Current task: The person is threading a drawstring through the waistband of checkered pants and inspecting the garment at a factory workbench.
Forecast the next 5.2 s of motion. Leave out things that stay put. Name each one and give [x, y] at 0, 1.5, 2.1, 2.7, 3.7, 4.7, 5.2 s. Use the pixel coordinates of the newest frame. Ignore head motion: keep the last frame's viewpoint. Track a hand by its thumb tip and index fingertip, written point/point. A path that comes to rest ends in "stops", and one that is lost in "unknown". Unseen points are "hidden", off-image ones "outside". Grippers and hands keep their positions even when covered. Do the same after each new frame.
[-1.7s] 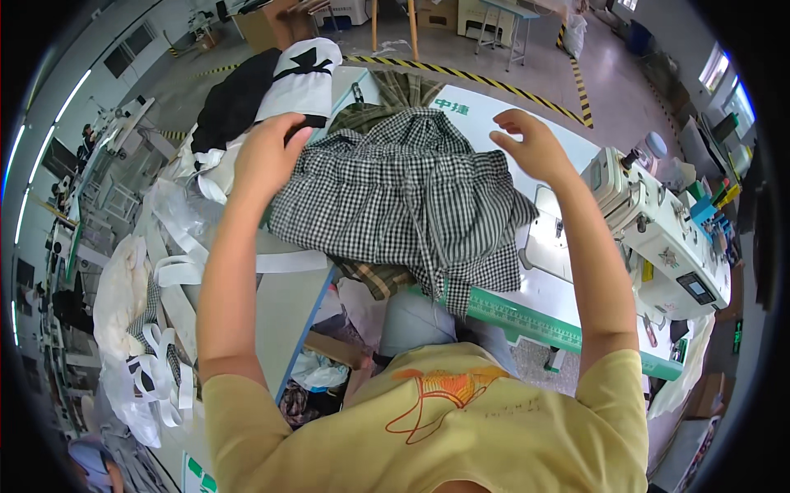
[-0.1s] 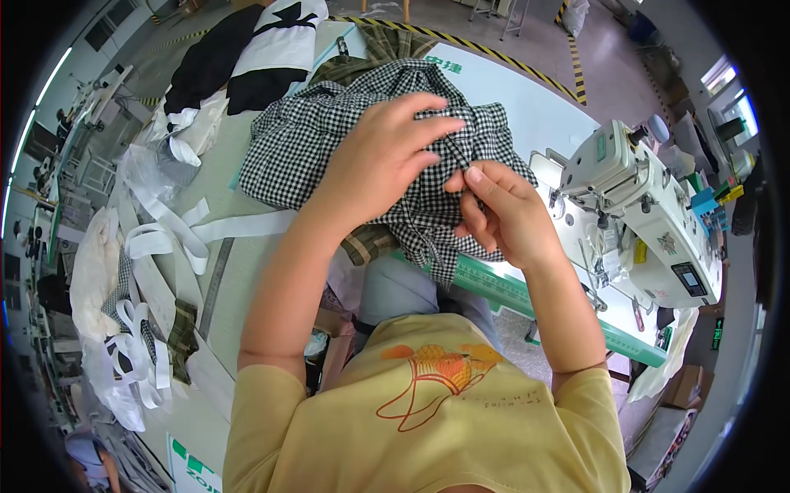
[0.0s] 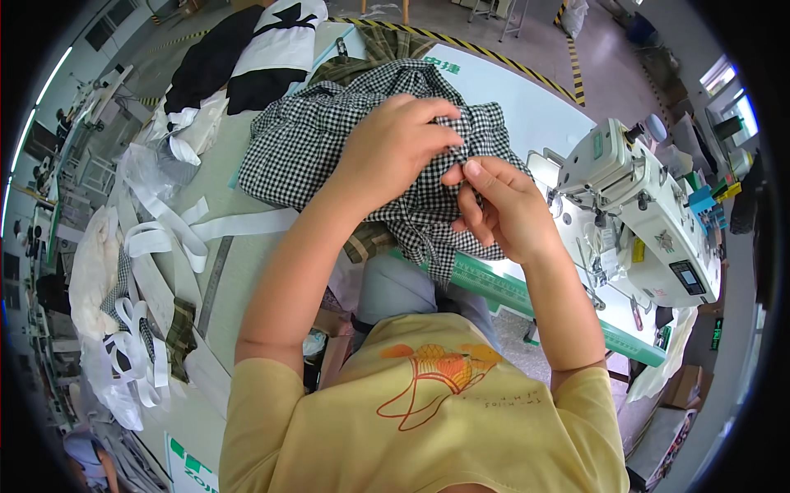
black-and-white checkered drawstring pants: [401, 179] [424, 184] [399, 174] [385, 163] [389, 164] [408, 165] [395, 181]
left hand: [441, 142]/[457, 129] outside [422, 287]/[417, 279] [410, 256]/[402, 244] [393, 283]/[395, 275] [388, 195]/[372, 174] [384, 242]/[342, 227]
right hand: [474, 164]/[453, 186] [534, 335]/[513, 340] [508, 344]/[496, 347] [461, 345]/[453, 340] [664, 366]/[647, 387] [409, 206]/[415, 197] [423, 269]/[427, 219]

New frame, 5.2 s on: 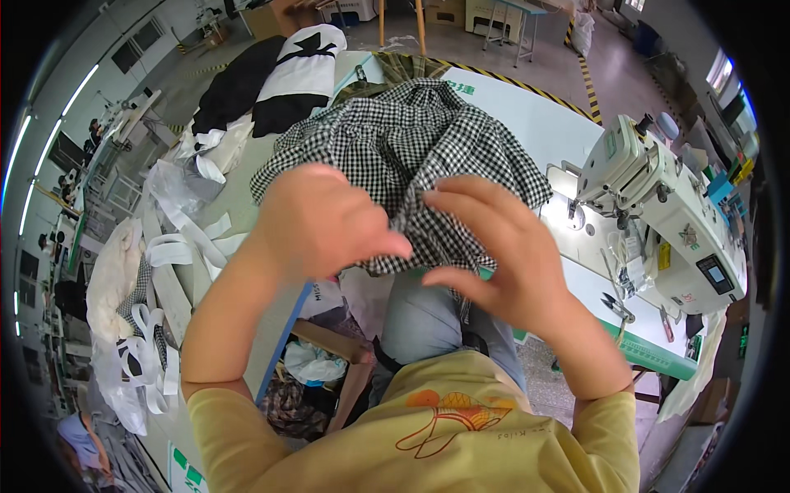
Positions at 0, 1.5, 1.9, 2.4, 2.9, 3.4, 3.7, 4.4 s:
black-and-white checkered drawstring pants: [413, 191] [413, 196] [420, 196] [429, 188] [437, 192] [437, 200] [444, 208] [454, 206]
left hand: [400, 246]/[357, 230] [294, 55]/[308, 53] [402, 110]/[405, 101] [339, 116]/[351, 107] [368, 141]/[392, 140] [368, 165]/[403, 140] [425, 195]/[413, 176] [448, 214]/[440, 211]
right hand: [441, 273]/[443, 218] [496, 339]/[505, 327] [506, 258]/[518, 219] [531, 143]/[524, 131] [522, 130]/[525, 114] [451, 199]/[466, 165] [455, 198]/[471, 178] [484, 215]/[485, 215]

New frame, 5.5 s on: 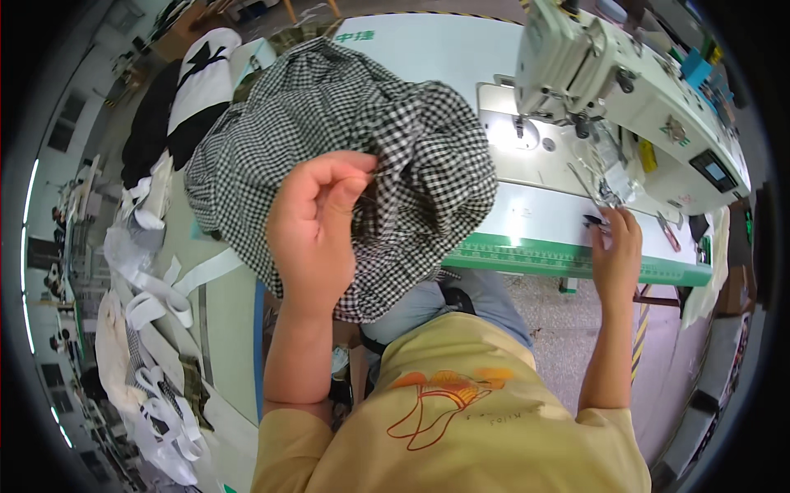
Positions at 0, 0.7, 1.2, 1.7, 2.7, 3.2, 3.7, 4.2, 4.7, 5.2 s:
black-and-white checkered drawstring pants: [377, 179] [343, 168] [338, 174] [328, 187] [273, 213] [205, 105] [138, 82] [276, 144] [289, 168] [289, 166]
metal thread snips: [599, 223] [466, 230] [411, 213] [454, 114] [448, 56] hidden outside outside [326, 133] [360, 159]
left hand: [358, 177]/[357, 171] [386, 232]/[374, 221] [398, 258]/[379, 245] [334, 229]/[319, 190] [137, 243]/[133, 205] [53, 195]/[49, 179] unknown
right hand: [601, 226]/[606, 209] [467, 242]/[481, 210] [417, 229]/[433, 202] [453, 123]/[421, 94] [438, 66]/[432, 9] unknown

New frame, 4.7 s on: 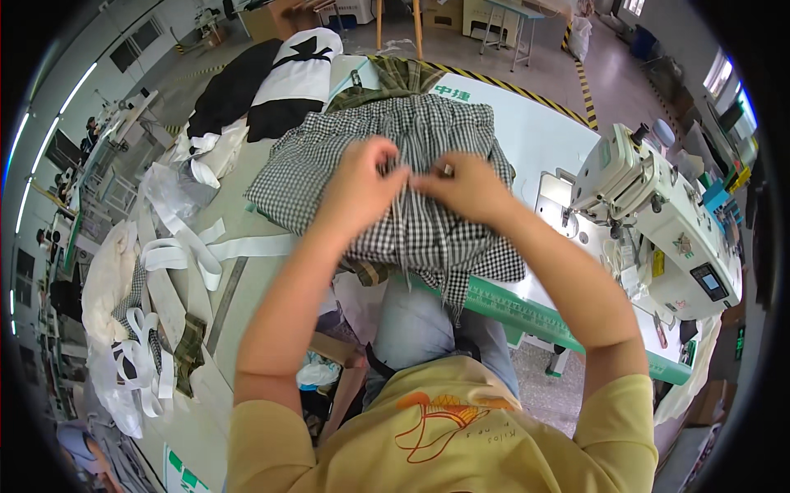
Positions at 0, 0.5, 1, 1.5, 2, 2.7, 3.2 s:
black-and-white checkered drawstring pants: [389, 185] [394, 183] [395, 184] [393, 187] [401, 198] [414, 192] [423, 200]
metal thread snips: [444, 171] [471, 207] [470, 220] [470, 242] [472, 120] [513, 95] [504, 114]
left hand: [400, 170]/[389, 152] [404, 189]/[405, 177] [408, 173]/[410, 179] [409, 181]/[403, 174] [359, 160]/[359, 159] [399, 147]/[392, 106] [444, 154]/[428, 112]
right hand: [421, 180]/[443, 180] [453, 212]/[442, 219] [450, 227]/[441, 234] [443, 240]/[439, 238] [455, 126]/[464, 126] [487, 115]/[501, 119] [471, 142]/[480, 129]

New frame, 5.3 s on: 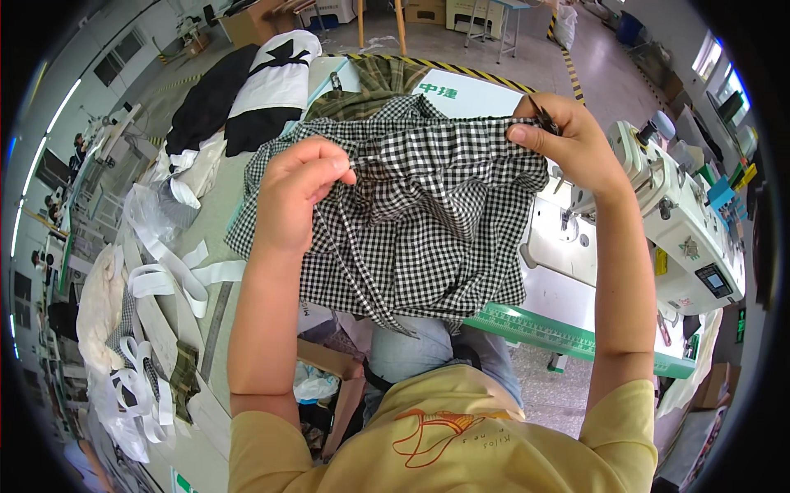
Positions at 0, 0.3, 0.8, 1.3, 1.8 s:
black-and-white checkered drawstring pants: [401, 216] [399, 216] [403, 223] [378, 229] [378, 233]
metal thread snips: [544, 117] [549, 109] [534, 126] [498, 93] [471, 65]
left hand: [337, 161]/[347, 167] [323, 169]/[330, 179] [411, 160]/[395, 107] [253, 211]/[248, 198] [373, 163]/[353, 162]
right hand: [510, 134]/[520, 135] [521, 116]/[526, 126] [488, 132]/[504, 133] [464, 129]/[476, 121] [429, 112]/[441, 95]

